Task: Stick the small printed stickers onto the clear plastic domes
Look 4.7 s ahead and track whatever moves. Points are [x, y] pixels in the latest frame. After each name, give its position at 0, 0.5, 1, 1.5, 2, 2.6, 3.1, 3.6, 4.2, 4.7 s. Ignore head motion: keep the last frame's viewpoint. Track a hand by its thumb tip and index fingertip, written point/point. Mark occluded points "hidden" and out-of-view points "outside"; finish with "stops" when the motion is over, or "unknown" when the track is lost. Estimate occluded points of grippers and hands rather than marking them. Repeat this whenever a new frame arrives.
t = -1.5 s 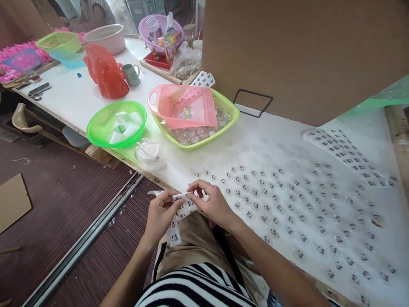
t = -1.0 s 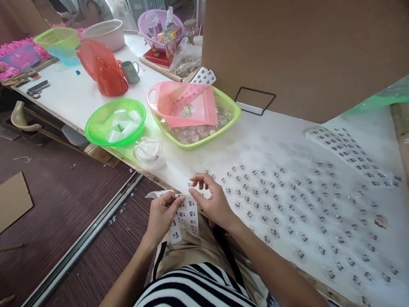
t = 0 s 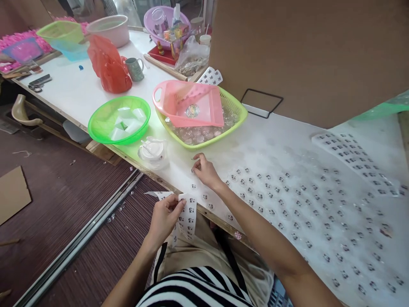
right hand: [196, 169]/[193, 160] [203, 161]/[204, 159] [205, 166]/[203, 167] [192, 194]/[193, 191] [199, 196]/[199, 197] [195, 194]/[197, 180] [204, 180]/[211, 165] [197, 193]/[199, 176] [210, 156]/[219, 147] [205, 157]/[208, 147]

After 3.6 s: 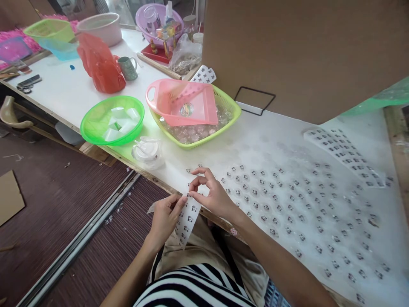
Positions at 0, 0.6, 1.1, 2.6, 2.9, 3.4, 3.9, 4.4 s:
white strip of printed stickers: [187, 217] [185, 206] [184, 207] [188, 209] [192, 211] [193, 214] [195, 215] [199, 211]
right hand: [191, 192]/[192, 175] [205, 154]/[213, 146] [199, 156]/[202, 146] [194, 196]/[198, 193] [197, 196]/[200, 205] [206, 194]/[205, 196] [198, 196]/[200, 178] [214, 180]/[223, 168]

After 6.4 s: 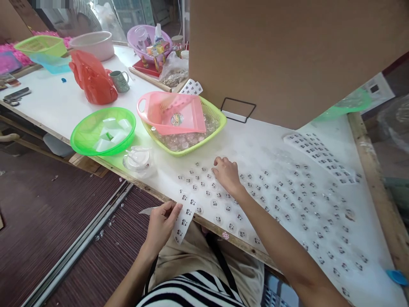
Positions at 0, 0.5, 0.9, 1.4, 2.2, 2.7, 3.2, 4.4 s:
white strip of printed stickers: [184, 217] [187, 217] [185, 222] [186, 225] [187, 226] [187, 225] [188, 224] [187, 222]
left hand: [180, 205]/[175, 219] [183, 204]/[181, 216] [185, 205]/[181, 217] [186, 206]/[181, 220] stops
right hand: [216, 167]/[215, 165] [192, 200]/[196, 203] [192, 203]/[194, 212] [203, 193]/[201, 190] [220, 160]/[227, 154] [220, 164]/[220, 156] [232, 157]/[233, 155] [225, 159]/[224, 160]

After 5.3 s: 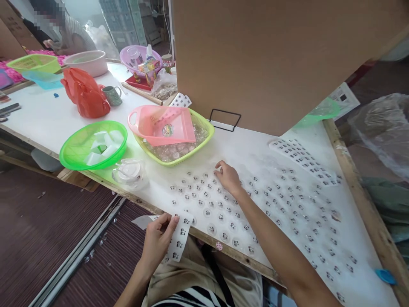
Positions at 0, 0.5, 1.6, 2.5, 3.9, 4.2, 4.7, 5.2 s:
white strip of printed stickers: [179, 234] [184, 233] [189, 237] [186, 236] [184, 232] [183, 232] stops
left hand: [177, 217]/[172, 232] [181, 216]/[175, 231] [189, 218]/[181, 232] [186, 217]/[179, 231] [183, 217]/[175, 232] [182, 217]/[174, 232] [182, 216]/[174, 230] [178, 213]/[171, 230]
right hand: [217, 170]/[216, 168] [189, 220]/[193, 219] [203, 215]/[205, 219] [220, 163]/[230, 155] [212, 159]/[212, 160] [211, 160]/[211, 161] [209, 164]/[207, 165] [199, 176]/[198, 177]

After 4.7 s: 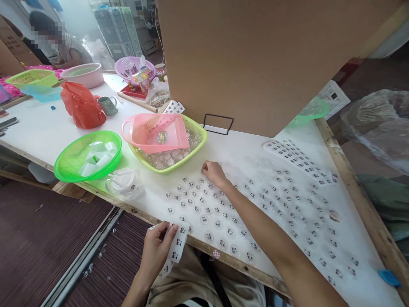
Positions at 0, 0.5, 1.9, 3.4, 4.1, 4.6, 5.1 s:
right hand: [204, 170]/[202, 171] [192, 183]/[192, 184] [185, 210]/[187, 193] [204, 161]/[205, 152] [224, 157]/[223, 159] [220, 164]/[218, 165] [211, 171]/[210, 173]

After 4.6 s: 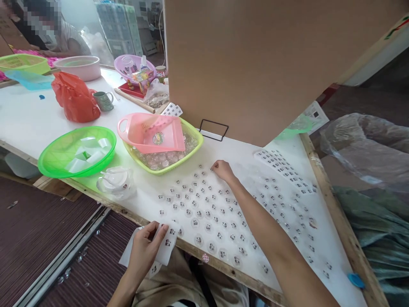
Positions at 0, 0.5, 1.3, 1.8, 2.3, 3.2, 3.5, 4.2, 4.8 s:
white strip of printed stickers: [165, 245] [163, 247] [172, 251] stops
left hand: [165, 225]/[153, 242] [164, 224]/[152, 243] [173, 231]/[170, 241] stops
right hand: [213, 168]/[212, 170] [206, 175]/[204, 177] [181, 232]/[182, 237] [180, 225]/[180, 211] [211, 188]/[220, 180] [220, 179]/[220, 171] [230, 174]/[230, 172] [230, 184]/[229, 182] [208, 199]/[208, 197]

